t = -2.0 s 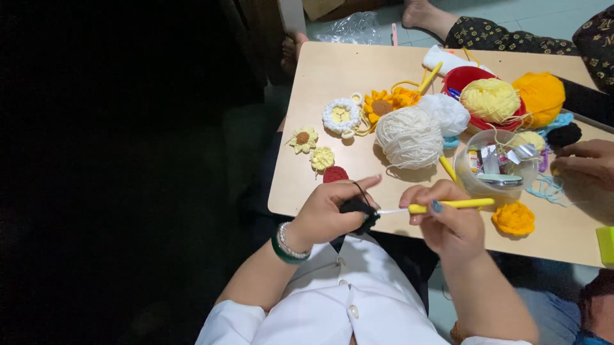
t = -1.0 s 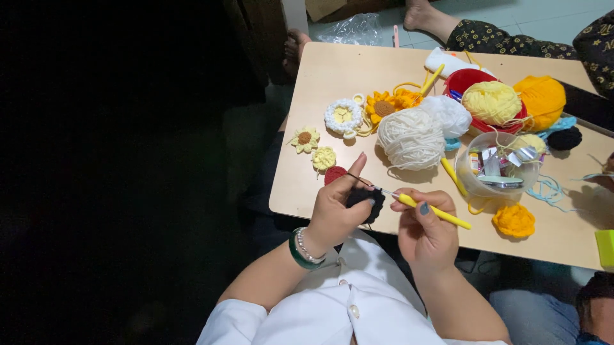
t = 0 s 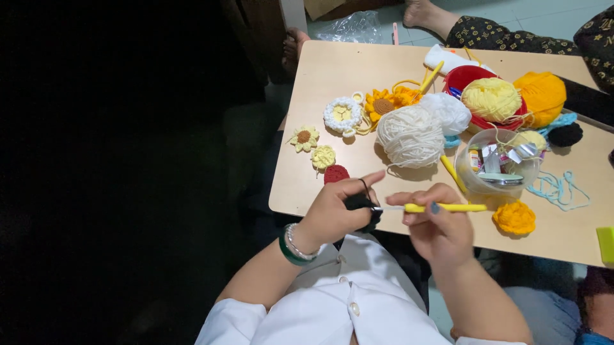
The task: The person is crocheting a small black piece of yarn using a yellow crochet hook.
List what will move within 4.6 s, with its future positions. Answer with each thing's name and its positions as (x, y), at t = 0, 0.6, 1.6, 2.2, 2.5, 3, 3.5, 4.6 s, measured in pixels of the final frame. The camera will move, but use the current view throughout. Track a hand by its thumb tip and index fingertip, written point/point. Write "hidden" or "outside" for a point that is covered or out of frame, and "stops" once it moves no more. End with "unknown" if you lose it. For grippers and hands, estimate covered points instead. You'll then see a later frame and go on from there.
yellow crochet hook: (429, 208) (430, 195) (430, 201) (426, 212) (425, 205) (431, 206) (433, 210) (427, 223)
small black crochet piece: (363, 211) (376, 201) (377, 206) (375, 205) (376, 205) (373, 209) stops
left hand: (370, 214)/(385, 175) (374, 199)/(374, 164) (367, 201)/(368, 162) (359, 196)/(360, 159) (366, 201)/(359, 156) (361, 198)/(353, 153) (361, 195)/(353, 149) (362, 200)/(348, 150)
right hand: (426, 204)/(415, 205) (425, 188)/(421, 185) (426, 192)/(424, 190) (418, 201)/(415, 198) (417, 194)/(415, 193) (423, 198)/(420, 198) (417, 202)/(417, 199) (413, 213)/(414, 210)

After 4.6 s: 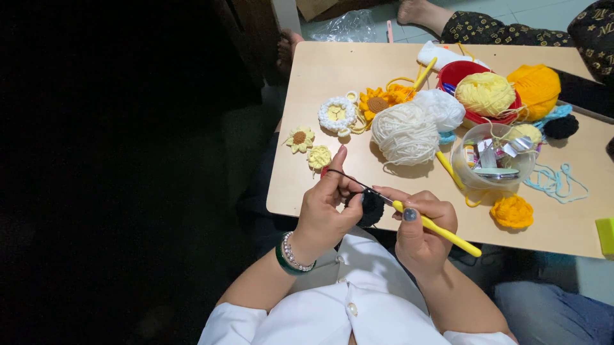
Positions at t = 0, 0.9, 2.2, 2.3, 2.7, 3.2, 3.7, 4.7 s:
yellow crochet hook: (422, 220) (422, 221) (418, 221) (416, 223) (418, 220) (413, 223) (409, 228) (419, 218)
right hand: (408, 211)/(409, 207) (409, 215)/(410, 211) (404, 212)/(405, 210) (400, 212)/(400, 210) (405, 212)/(406, 210) (398, 211)/(400, 207) (394, 214)/(394, 210) (410, 209)/(410, 207)

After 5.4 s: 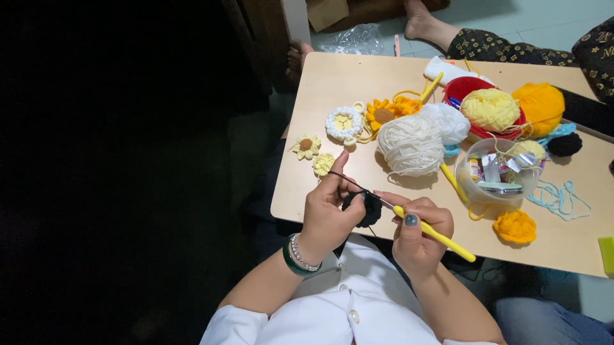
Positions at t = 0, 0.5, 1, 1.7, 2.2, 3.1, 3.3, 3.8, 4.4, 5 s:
yellow crochet hook: (420, 224) (426, 224) (415, 231) (431, 212) (424, 217) (417, 225) (410, 214) (406, 219) (408, 214) (411, 206)
left hand: (357, 197)/(342, 152) (360, 200)/(350, 152) (361, 201)/(348, 152) (356, 197)/(345, 155) (358, 195)/(336, 147) (357, 198)/(339, 150) (360, 195)/(335, 146) (362, 197)/(337, 156) (358, 204)/(352, 163) (361, 199)/(340, 148)
right hand: (411, 217)/(410, 215) (412, 215)/(412, 214) (402, 219)/(402, 216) (421, 206)/(418, 206) (410, 207)/(409, 205) (403, 214)/(402, 210) (400, 206)/(400, 197) (380, 202)/(398, 207) (381, 193)/(398, 201) (384, 189)/(402, 194)

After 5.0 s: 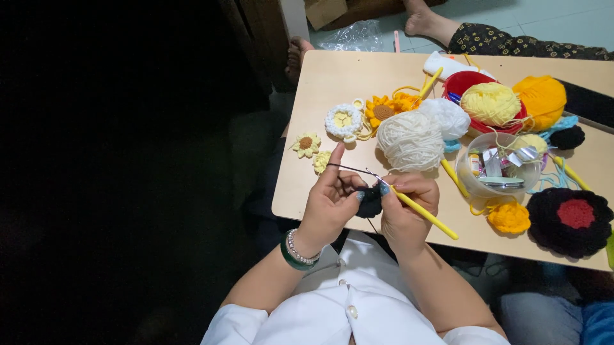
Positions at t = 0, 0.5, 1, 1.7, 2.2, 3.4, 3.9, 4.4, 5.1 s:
yellow crochet hook: (411, 202) (411, 195) (412, 198) (412, 205) (408, 214) (420, 203) (420, 211) (421, 203) (419, 211)
small black crochet piece: (368, 201) (365, 200) (367, 202) (363, 203) (360, 205) stops
right hand: (383, 185)/(402, 190) (392, 186)/(395, 186) (391, 186)/(398, 188) (387, 192)/(396, 195) (382, 201)/(388, 201) (389, 196)/(396, 194) (390, 201)/(398, 200) (394, 196)/(401, 195) (388, 200)/(397, 201)

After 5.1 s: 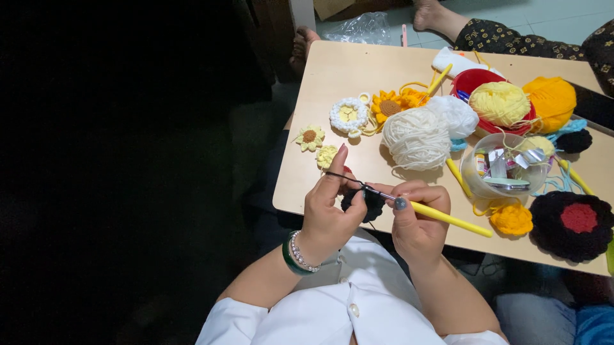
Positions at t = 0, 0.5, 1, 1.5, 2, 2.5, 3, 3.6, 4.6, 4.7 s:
yellow crochet hook: (428, 211) (417, 223) (403, 229) (411, 228) (410, 228) (404, 230) (399, 236) (404, 239) (417, 243) (420, 242)
small black crochet piece: (364, 205) (362, 201) (367, 201) (368, 203) (364, 201) (368, 204) (375, 214) (364, 218) stops
left hand: (357, 194)/(342, 148) (355, 193)/(345, 155) (364, 199)/(359, 171) (364, 195)/(344, 152) (363, 193)/(336, 146) (371, 198)/(336, 145) (372, 211)/(358, 152) (363, 214)/(364, 159) stops
right hand: (396, 198)/(405, 200) (387, 204)/(395, 205) (378, 205)/(386, 204) (388, 205)/(393, 203) (385, 206)/(388, 202) (378, 205)/(384, 203) (373, 214)/(375, 223) (383, 226)/(372, 235) (393, 233)/(384, 240) (398, 234)/(387, 244)

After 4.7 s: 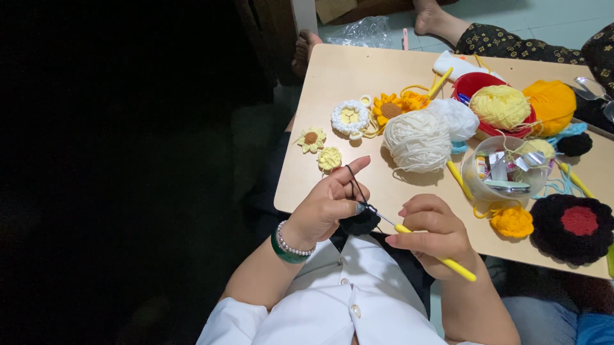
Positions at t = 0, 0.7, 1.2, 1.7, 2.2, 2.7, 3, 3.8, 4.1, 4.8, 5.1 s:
yellow crochet hook: (421, 242) (405, 205) (420, 210) (431, 208) (435, 213) (430, 205) (418, 200) (410, 202) (413, 195) (422, 188) (425, 185)
small black crochet piece: (361, 218) (365, 205) (367, 216) (367, 223) (365, 228) (367, 229) (372, 220) (374, 211) (384, 216) (381, 211) (379, 205)
left hand: (360, 212)/(365, 160) (364, 197)/(329, 146) (369, 205)/(327, 135) (372, 214)/(351, 141) (370, 222)/(359, 145) (372, 223)/(368, 151) (373, 210)/(354, 144) (369, 201)/(327, 145) (361, 190)/(352, 141) (340, 185)/(337, 160) (369, 242)/(368, 170)
right hand: (399, 234)/(388, 244) (393, 200)/(383, 197) (410, 216)/(405, 206) (424, 220)/(417, 208) (424, 224)/(417, 217) (426, 219)/(415, 212) (409, 199)/(402, 196) (397, 198)/(394, 196) (400, 192)/(399, 191) (409, 188)/(404, 188) (410, 184)/(406, 183)

